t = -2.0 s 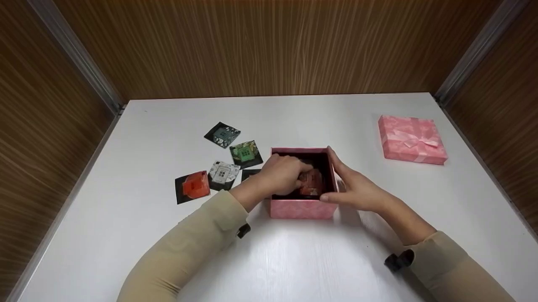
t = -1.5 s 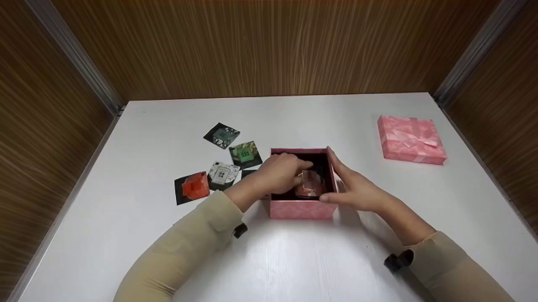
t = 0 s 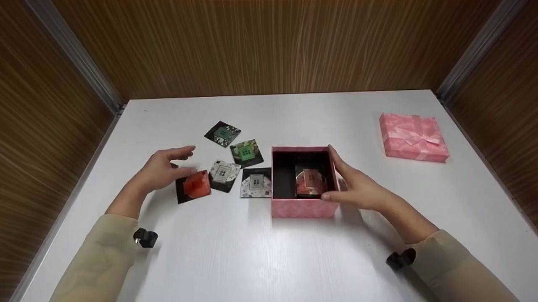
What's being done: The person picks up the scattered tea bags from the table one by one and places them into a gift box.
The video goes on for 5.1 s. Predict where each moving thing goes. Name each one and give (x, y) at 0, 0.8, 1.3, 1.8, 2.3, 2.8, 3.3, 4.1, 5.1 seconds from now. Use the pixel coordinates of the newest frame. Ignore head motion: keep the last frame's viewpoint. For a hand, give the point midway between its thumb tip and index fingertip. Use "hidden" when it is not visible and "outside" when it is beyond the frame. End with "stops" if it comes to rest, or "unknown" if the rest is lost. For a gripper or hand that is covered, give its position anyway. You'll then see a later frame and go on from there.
orange tea bag: (193, 186) (193, 186) (193, 185) (192, 184) (190, 181) (187, 178) (191, 156) (257, 144) (303, 166)
left hand: (201, 157) (201, 174) (202, 174) (202, 173) (200, 174) (196, 165) (197, 150) (263, 142) (310, 163)

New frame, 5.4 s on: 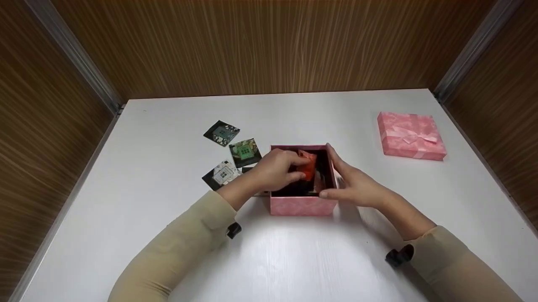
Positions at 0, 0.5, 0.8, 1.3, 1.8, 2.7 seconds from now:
left hand: (314, 167) (315, 171) (311, 179) (310, 178) (275, 123) (225, 130)

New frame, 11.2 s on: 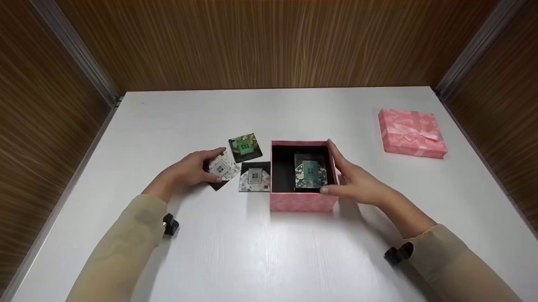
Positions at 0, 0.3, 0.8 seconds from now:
white tea bag: (221, 169) (218, 168) (211, 163)
left hand: (228, 161) (223, 156) (214, 150)

